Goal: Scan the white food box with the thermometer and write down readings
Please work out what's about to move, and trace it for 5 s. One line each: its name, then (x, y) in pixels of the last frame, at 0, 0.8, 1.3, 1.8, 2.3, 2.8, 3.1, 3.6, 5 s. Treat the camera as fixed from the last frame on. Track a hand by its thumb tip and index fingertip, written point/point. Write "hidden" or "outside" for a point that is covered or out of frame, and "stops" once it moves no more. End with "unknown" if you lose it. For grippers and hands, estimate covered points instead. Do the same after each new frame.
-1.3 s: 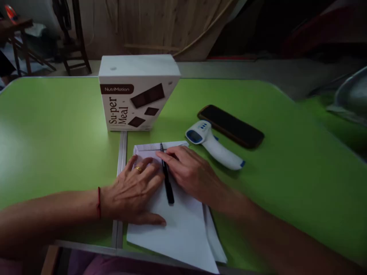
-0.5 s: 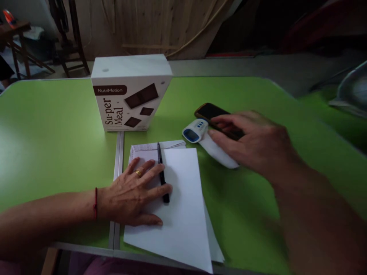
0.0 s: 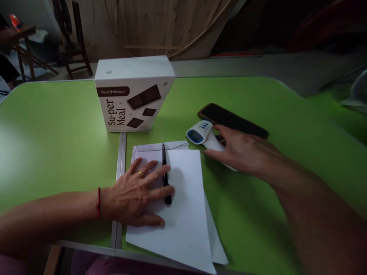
white Super Meal food box: (134, 94) (134, 94) (144, 117) (155, 139) (156, 145) (160, 143) (162, 141) (163, 141) (117, 106)
white and blue infrared thermometer: (211, 141) (183, 146) (182, 146) (214, 132) (260, 134) (223, 148) (220, 148) (221, 144) (200, 139)
left hand: (168, 231)/(174, 191) (175, 232)/(175, 188) unknown
right hand: (202, 149)/(207, 135) (173, 146)/(176, 150) (168, 156)/(171, 155) (183, 143)/(178, 147) (236, 168)/(198, 150) (199, 173)/(177, 168) (196, 174)/(174, 169) (195, 171)/(176, 167) (182, 142)/(180, 151)

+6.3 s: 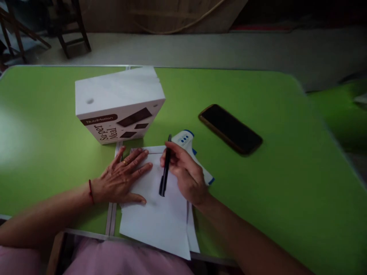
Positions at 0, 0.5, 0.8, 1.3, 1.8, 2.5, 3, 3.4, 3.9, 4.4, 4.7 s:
black pen: (166, 167) (196, 169) (198, 165) (197, 159) (195, 159) (194, 160) (196, 160) (196, 159) (197, 160) (198, 160) (201, 160)
left hand: (148, 206)/(152, 164) (145, 207)/(152, 169) (168, 206)/(157, 171) (165, 201)/(158, 168) stops
right hand: (169, 162)/(163, 145) (177, 151)/(170, 146) (167, 155)/(169, 153) (168, 152)/(168, 155) (167, 152)/(166, 155) (166, 152)/(165, 155) (166, 152)/(166, 155) (166, 152)/(166, 155) (167, 152)/(167, 156) stops

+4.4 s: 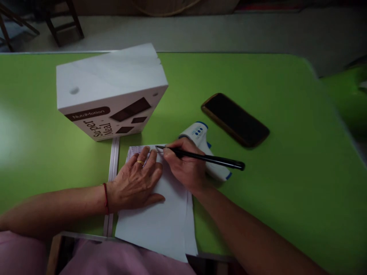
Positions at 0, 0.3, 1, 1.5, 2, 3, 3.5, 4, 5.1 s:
white Super Meal food box: (112, 92) (112, 92) (112, 92) (112, 92) (112, 92) (112, 92) (120, 96) (161, 139) (165, 151)
white and blue infrared thermometer: (204, 147) (204, 147) (204, 147) (204, 147) (204, 147) (204, 147) (200, 146) (357, 137) (223, 189)
black pen: (200, 157) (203, 156) (203, 156) (204, 155) (202, 156) (170, 174) (160, 169) hidden hidden
right hand: (167, 147)/(168, 151) (169, 147)/(169, 150) (169, 147)/(170, 150) (169, 148)/(170, 152) (168, 147)/(169, 151) (183, 164)/(169, 153) (189, 149)/(202, 153) (283, 156)/(268, 140) (202, 200)/(180, 183)

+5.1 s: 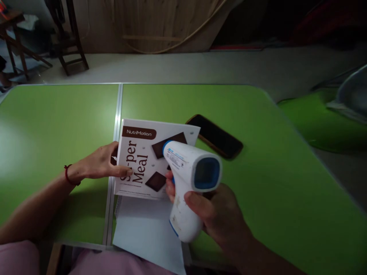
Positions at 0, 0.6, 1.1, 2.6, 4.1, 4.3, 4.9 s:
white Super Meal food box: (154, 160) (154, 159) (153, 159) (113, 112) stops
white and blue infrared thermometer: (189, 183) (190, 182) (197, 168) (186, 164) stops
black pen: hidden hidden hidden (192, 186) (193, 177) stops
left hand: (134, 176)/(137, 157) (134, 175)/(137, 156) (132, 177)/(142, 157) (139, 202)/(142, 179) (140, 204)/(143, 183) stops
right hand: (176, 192)/(165, 184) (178, 191)/(167, 184) (182, 162)/(190, 165) (159, 169)/(159, 165) (159, 165)/(160, 169) stops

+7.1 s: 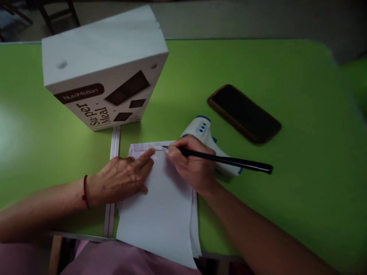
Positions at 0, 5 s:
black pen: (216, 158) (168, 167)
right hand: (172, 146)/(173, 151) (159, 164)/(163, 143)

